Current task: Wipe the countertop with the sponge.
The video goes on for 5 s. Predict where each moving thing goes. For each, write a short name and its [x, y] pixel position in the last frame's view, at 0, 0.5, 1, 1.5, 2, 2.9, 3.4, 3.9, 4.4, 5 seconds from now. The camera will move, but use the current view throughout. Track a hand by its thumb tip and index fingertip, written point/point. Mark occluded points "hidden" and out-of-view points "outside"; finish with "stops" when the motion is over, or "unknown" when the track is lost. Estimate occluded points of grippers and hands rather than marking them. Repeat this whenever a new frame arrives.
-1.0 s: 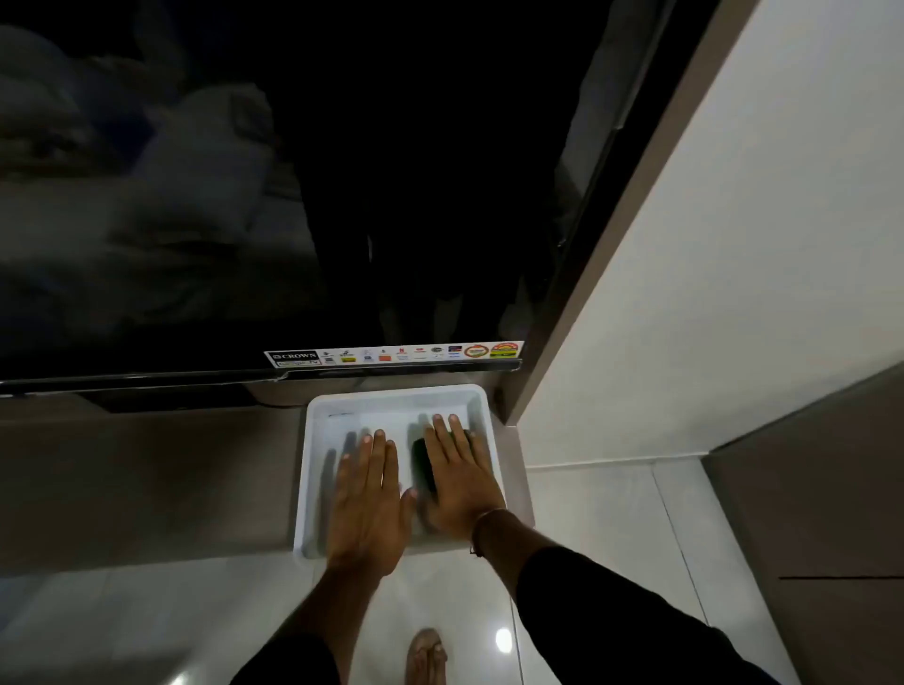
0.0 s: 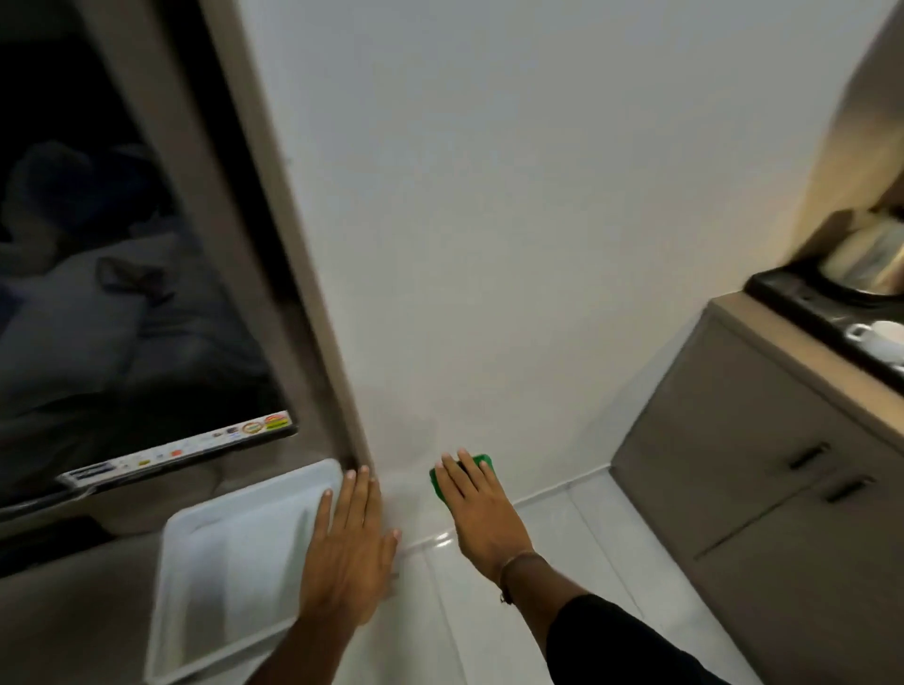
green sponge: [460, 476] [816, 527] outside outside outside outside outside outside outside outside
left hand: [398, 520]/[371, 489] [755, 534]/[715, 470] outside outside stops
right hand: [478, 508]/[443, 457] [824, 563]/[806, 492] outside outside outside outside outside outside outside outside

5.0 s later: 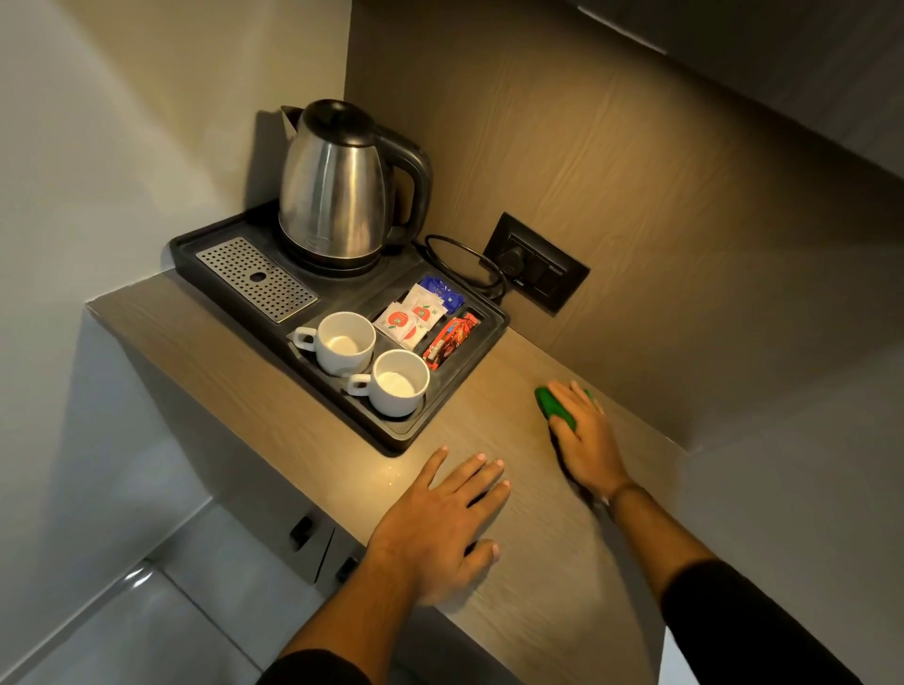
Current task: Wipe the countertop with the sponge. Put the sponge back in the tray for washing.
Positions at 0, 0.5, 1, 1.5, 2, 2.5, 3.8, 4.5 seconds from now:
green sponge: [565, 408] [593, 426] [593, 459] [565, 525] [568, 603] [554, 636] hidden hidden
left hand: [501, 538]/[509, 476] [501, 538]/[508, 476] [500, 540]/[508, 478] [497, 541]/[505, 480] [495, 543]/[502, 482] outside/[353, 568] unknown
right hand: [556, 412]/[551, 384] [576, 434]/[576, 400] [574, 471]/[579, 432] [541, 556]/[551, 499] [546, 633]/[563, 566] [524, 659]/[541, 579] unknown

